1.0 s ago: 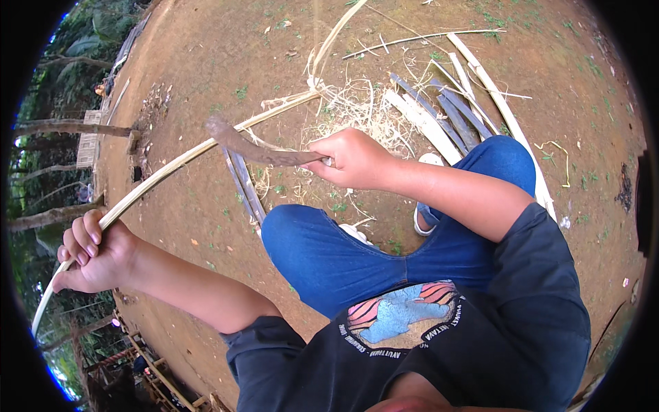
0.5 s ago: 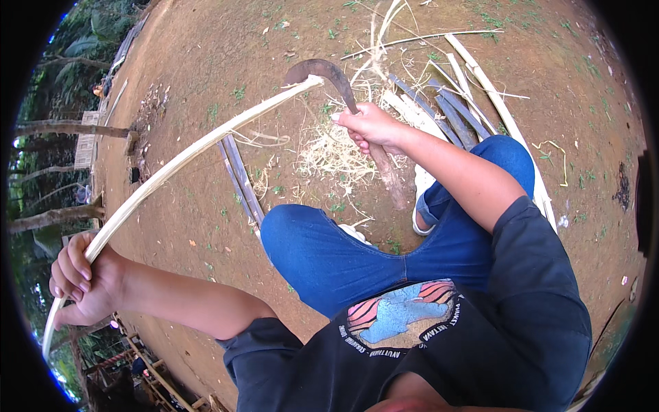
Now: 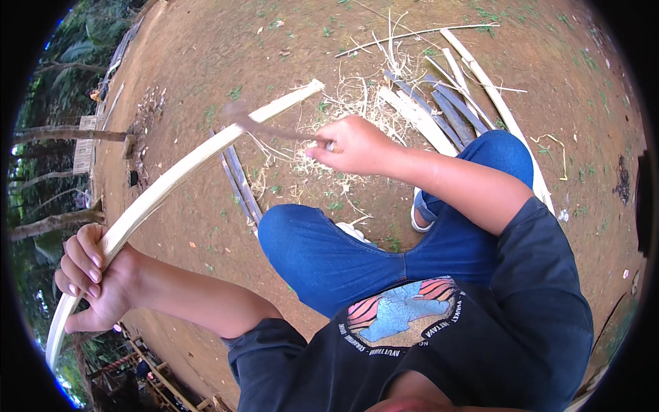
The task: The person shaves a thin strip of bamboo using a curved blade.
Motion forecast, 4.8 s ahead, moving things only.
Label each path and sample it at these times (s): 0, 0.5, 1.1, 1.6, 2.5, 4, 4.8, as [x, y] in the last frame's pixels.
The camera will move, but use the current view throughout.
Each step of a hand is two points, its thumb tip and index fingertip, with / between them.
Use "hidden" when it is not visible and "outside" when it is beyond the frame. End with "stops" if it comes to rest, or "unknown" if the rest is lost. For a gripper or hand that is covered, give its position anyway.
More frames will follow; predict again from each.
long pale bamboo strip: [173, 176] [176, 188] [173, 192] [162, 204] [178, 192] [167, 193] [172, 194]
curved sickle with wooden handle: [299, 136] [345, 112] [345, 113] [284, 167] [345, 106] [307, 150] [313, 127]
left hand: [68, 332]/[79, 295] [79, 375]/[81, 344] [72, 362]/[75, 324] [80, 374]/[84, 335] [73, 373]/[75, 336] [75, 371]/[75, 338] [88, 377]/[84, 344]
right hand: [311, 157]/[325, 157] [335, 132]/[346, 136] [347, 133]/[353, 134] [310, 160]/[317, 156] [354, 122]/[356, 124] [334, 137]/[338, 138] [323, 147]/[339, 150]

